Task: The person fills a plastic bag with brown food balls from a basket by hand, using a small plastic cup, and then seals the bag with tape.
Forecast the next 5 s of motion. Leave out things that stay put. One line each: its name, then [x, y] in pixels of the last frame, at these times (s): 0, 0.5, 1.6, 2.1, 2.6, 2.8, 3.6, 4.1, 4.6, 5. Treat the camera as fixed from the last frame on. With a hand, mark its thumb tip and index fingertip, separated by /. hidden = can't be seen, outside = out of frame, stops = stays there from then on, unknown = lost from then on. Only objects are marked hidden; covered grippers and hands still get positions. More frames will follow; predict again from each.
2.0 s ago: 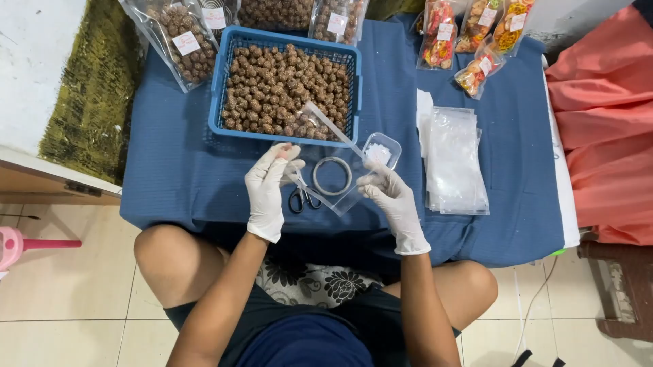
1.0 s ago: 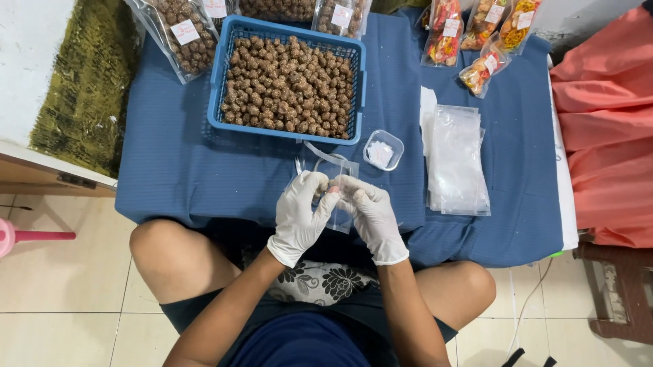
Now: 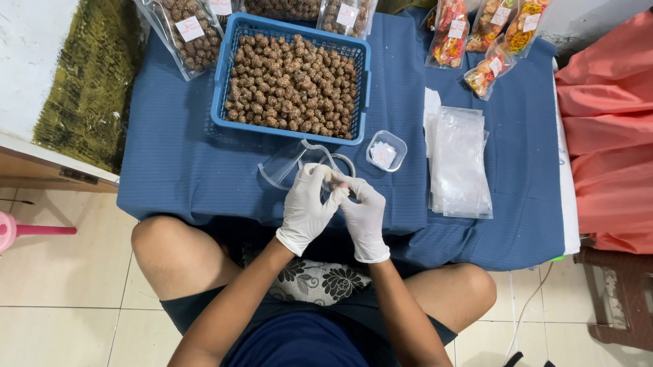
clear plastic bag: [298, 167] [293, 164] [289, 159] [292, 157] [295, 171] [307, 184] [301, 176] [293, 176] stops
left hand: [348, 186]/[330, 183] [322, 192]/[315, 193] [305, 183]/[304, 173] [308, 189]/[292, 150] [359, 221]/[339, 149] [336, 220]/[346, 150] [334, 191]/[323, 148] [328, 197]/[326, 157] [328, 188]/[326, 156] [335, 188]/[329, 161]
right hand: [334, 186]/[334, 175] [313, 191]/[318, 189] [312, 188]/[307, 172] [309, 186]/[307, 176] [335, 178]/[334, 162] [324, 190]/[323, 180] [357, 179]/[348, 175] [340, 193]/[334, 183] [321, 202]/[318, 187] [320, 196]/[316, 181]

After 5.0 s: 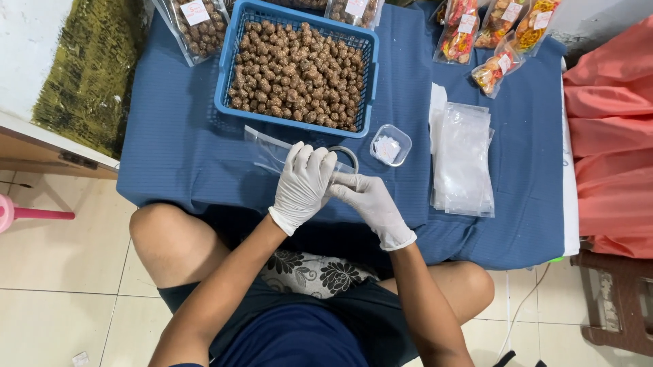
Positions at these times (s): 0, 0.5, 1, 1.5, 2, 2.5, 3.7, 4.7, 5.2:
clear plastic bag: [296, 163] [298, 165] [303, 159] [308, 175] [300, 185] [314, 180] [319, 174] [323, 175] [322, 189]
left hand: [339, 182]/[334, 154] [333, 178]/[337, 169] [345, 184]/[347, 165] [289, 144]/[280, 144] [272, 149]/[263, 157] [281, 144]/[281, 154] [279, 149]/[272, 149] [283, 154]/[282, 152] [286, 152]/[289, 168]
right hand: [323, 189]/[320, 174] [321, 185]/[314, 193] [327, 192]/[322, 190] [314, 204]/[310, 188] [306, 214]/[308, 179] [325, 213]/[327, 178] [331, 204]/[334, 174] [332, 205]/[334, 176] [334, 212]/[331, 183]

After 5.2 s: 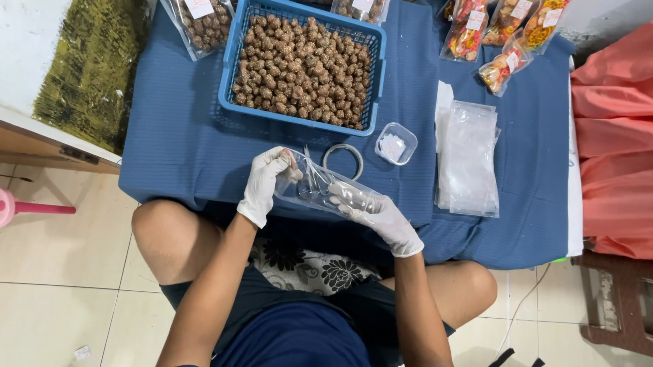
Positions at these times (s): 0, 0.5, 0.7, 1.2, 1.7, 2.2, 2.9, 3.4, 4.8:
clear plastic bag: [326, 188] [308, 173] [308, 170] [311, 174] [289, 164] [304, 164] [311, 171] [305, 170] [343, 82]
left hand: [290, 150]/[293, 166] [278, 133]/[291, 138] [285, 138]/[292, 137] [278, 132]/[270, 124] [273, 137]/[251, 114] [339, 172]/[344, 130] [346, 192]/[347, 137] [345, 185]/[351, 144] [364, 130]/[357, 91]
right hand: [339, 211]/[335, 182] [321, 206]/[320, 176] [314, 204]/[312, 182] [314, 205]/[323, 172] [368, 197]/[358, 185] [347, 169]/[354, 154] [353, 173]/[357, 160] [340, 173]/[353, 153] [365, 133]/[376, 123]

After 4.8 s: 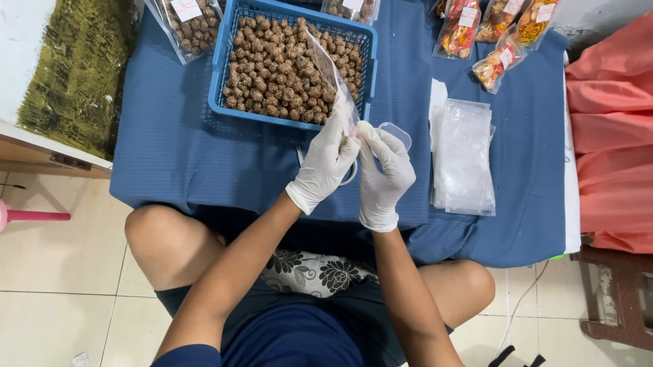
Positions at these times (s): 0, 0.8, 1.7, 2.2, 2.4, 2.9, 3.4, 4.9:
clear plastic bag: [333, 84] [354, 88] [334, 129] [354, 84] [355, 82] [359, 81] [374, 83] [371, 130]
left hand: [356, 132]/[348, 92] [356, 134]/[360, 91] [313, 138]/[302, 147] [347, 117]/[355, 87] [350, 122]/[355, 113] [354, 126]/[349, 105] [349, 140]/[351, 116] [374, 183]/[353, 99]
right hand: [356, 135]/[366, 125] [354, 137]/[356, 127] [359, 109]/[378, 80] [333, 138]/[349, 105] [340, 140]/[350, 112] [354, 127]/[353, 116] [358, 144]/[360, 134] [421, 129]/[392, 116]

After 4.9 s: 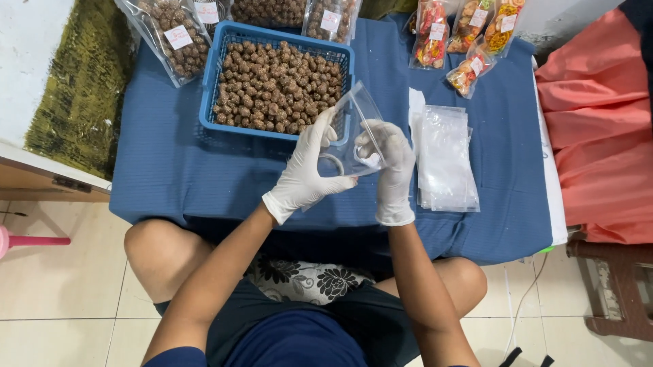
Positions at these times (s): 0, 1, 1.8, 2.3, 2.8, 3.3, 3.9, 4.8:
clear plastic bag: [349, 135] [325, 84] [318, 98] [319, 86] [309, 72] [315, 83] [309, 83] [324, 136]
left hand: [357, 183]/[331, 107] [356, 130]/[339, 126] [339, 125]/[333, 131] [335, 124]/[315, 81] [312, 70]/[300, 69] [351, 126]/[332, 83] [325, 101]/[296, 76] [293, 115]/[276, 106]
right hand: [392, 129]/[367, 120] [337, 127]/[348, 127] [347, 130]/[355, 132] [348, 124]/[350, 137] [346, 140]/[337, 112] [334, 128]/[341, 89] [332, 132]/[329, 99] [343, 160]/[332, 127]

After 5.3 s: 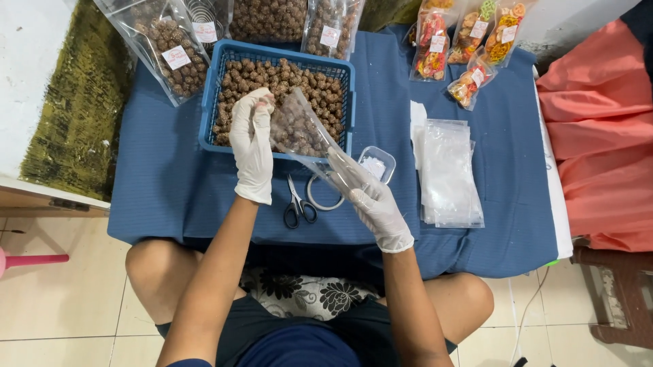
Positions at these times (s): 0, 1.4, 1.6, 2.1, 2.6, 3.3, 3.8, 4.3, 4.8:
clear plastic bag: [318, 145] [325, 146] [326, 145] [328, 143] [326, 145] [303, 161] [274, 171] [260, 157] [262, 157]
left hand: [259, 103]/[271, 97] [278, 112]/[279, 114] [276, 111]/[281, 115] [299, 117]/[293, 118] [287, 113]/[284, 102] [335, 213]/[362, 174] [305, 166]/[308, 148] [297, 154]/[276, 132] [304, 166]/[288, 132]
right hand: [342, 189]/[338, 150] [337, 183]/[340, 151] [339, 183]/[341, 149] [340, 182]/[341, 149] [339, 186]/[340, 153] [329, 198]/[319, 184] [307, 180]/[297, 172] [309, 134]/[310, 120] [298, 145]/[295, 130]

